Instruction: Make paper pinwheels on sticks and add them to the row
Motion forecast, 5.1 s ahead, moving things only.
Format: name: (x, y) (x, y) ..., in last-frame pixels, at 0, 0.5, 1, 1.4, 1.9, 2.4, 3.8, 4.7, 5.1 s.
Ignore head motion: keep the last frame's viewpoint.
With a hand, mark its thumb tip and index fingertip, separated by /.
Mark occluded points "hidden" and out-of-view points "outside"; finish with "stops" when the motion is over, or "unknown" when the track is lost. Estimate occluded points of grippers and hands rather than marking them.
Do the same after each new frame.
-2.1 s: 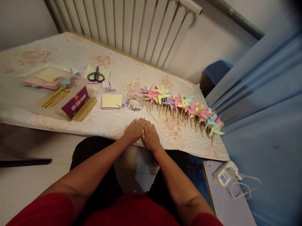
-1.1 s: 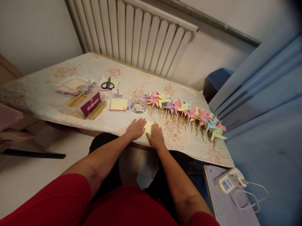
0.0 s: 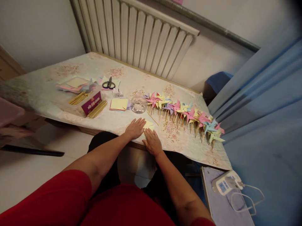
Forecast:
left hand: (144, 128)/(146, 122) (144, 129)/(146, 123) (143, 129)/(146, 123) (142, 128)/(145, 123) (144, 128)/(145, 122) (147, 131)/(145, 121) (143, 122)/(144, 121) (138, 127)/(143, 124) (137, 118)/(139, 120)
right hand: (143, 140)/(144, 131) (143, 141)/(143, 133) (144, 141)/(143, 134) (145, 142)/(144, 135) (146, 143)/(144, 136) (147, 142)/(145, 137) (148, 131)/(147, 126) (149, 133)/(148, 126) (155, 133)/(152, 129)

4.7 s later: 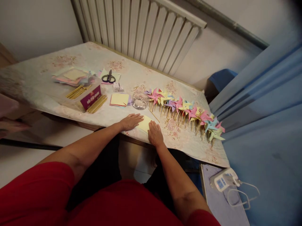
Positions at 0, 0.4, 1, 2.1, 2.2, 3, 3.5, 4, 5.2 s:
left hand: (139, 124)/(144, 120) (138, 115)/(140, 116) (138, 114)/(141, 115) (140, 113)/(142, 114) (140, 113)/(142, 115) (140, 112)/(142, 114) (140, 112)/(142, 114) (139, 112)/(142, 114) (140, 115)/(141, 115)
right hand: (149, 130)/(149, 123) (156, 130)/(153, 126) (156, 129)/(154, 129) (146, 134)/(155, 126) (146, 134)/(154, 126) (147, 133)/(154, 126) (144, 130)/(143, 124) (144, 129)/(142, 125) (159, 124)/(158, 124)

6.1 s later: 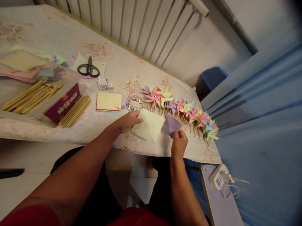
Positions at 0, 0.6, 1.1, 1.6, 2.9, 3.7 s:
pale green paper square: (149, 125) (146, 117) (150, 119) (154, 114) (114, 87) (111, 106)
left hand: (145, 122)/(146, 119) (141, 116)/(144, 110) (146, 117)/(147, 115) (146, 116)/(147, 115) (114, 90)/(119, 92) (109, 102)/(117, 108)
right hand: (175, 132)/(173, 130) (156, 133)/(154, 130) unknown

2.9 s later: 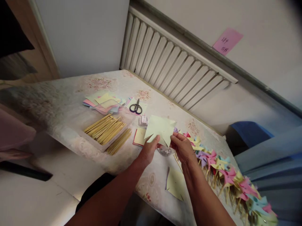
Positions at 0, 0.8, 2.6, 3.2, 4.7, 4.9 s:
pale green paper square: (159, 130) (158, 149) (158, 134) (149, 128) (136, 107) (137, 108)
black scissors: (136, 108) (136, 108) (154, 115) (149, 105) stops
left hand: (161, 134)/(161, 134) (163, 150)/(164, 154) (156, 140)/(158, 138) (152, 133)/(151, 130) (154, 139)/(155, 141) (154, 140)/(155, 141)
right hand: (170, 136)/(170, 135) (156, 114)/(158, 114) (153, 114)/(154, 113) (160, 121)/(158, 122) (142, 104)/(142, 103) (145, 102)/(145, 101)

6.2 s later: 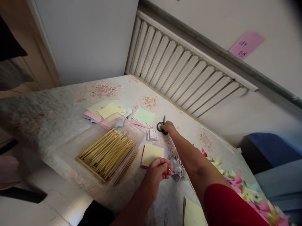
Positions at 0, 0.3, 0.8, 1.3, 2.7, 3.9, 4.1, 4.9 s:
yellow paper square: (194, 213) (194, 213) (194, 213) (194, 213) (194, 213) (192, 209) (190, 206) (191, 204)
black scissors: (162, 126) (163, 125) (146, 115) stops
left hand: (170, 165)/(169, 164) (170, 164)/(169, 164) (169, 165)/(169, 164) (169, 165)/(168, 163) (179, 201)/(177, 202) (179, 203)/(175, 197) stops
right hand: (161, 128)/(163, 128) (162, 125)/(163, 127) (145, 116)/(147, 114) (148, 115)/(149, 114) outside outside outside outside

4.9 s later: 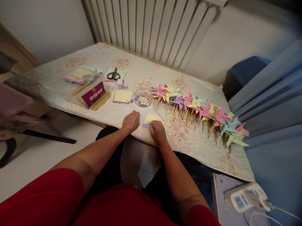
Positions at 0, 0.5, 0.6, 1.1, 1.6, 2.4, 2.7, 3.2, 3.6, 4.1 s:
yellow paper square: (151, 119) (154, 119) (156, 119) (165, 118) (169, 119) (174, 119) (167, 109) (160, 108) stops
left hand: (138, 117)/(138, 117) (138, 117)/(138, 117) (138, 117)/(138, 117) (138, 117)/(138, 117) (138, 117)/(138, 117) (144, 112)/(145, 114) (156, 99)/(165, 107) (159, 108)/(162, 106) (158, 107)/(162, 105) (159, 107)/(162, 103)
right hand: (152, 126)/(149, 126) (157, 124)/(155, 126) (159, 123)/(157, 126) (167, 122)/(167, 127) (172, 123)/(173, 128) (177, 122)/(175, 125) (170, 114)/(167, 111) (164, 114)/(161, 110) (164, 113)/(162, 111) (165, 113)/(165, 111)

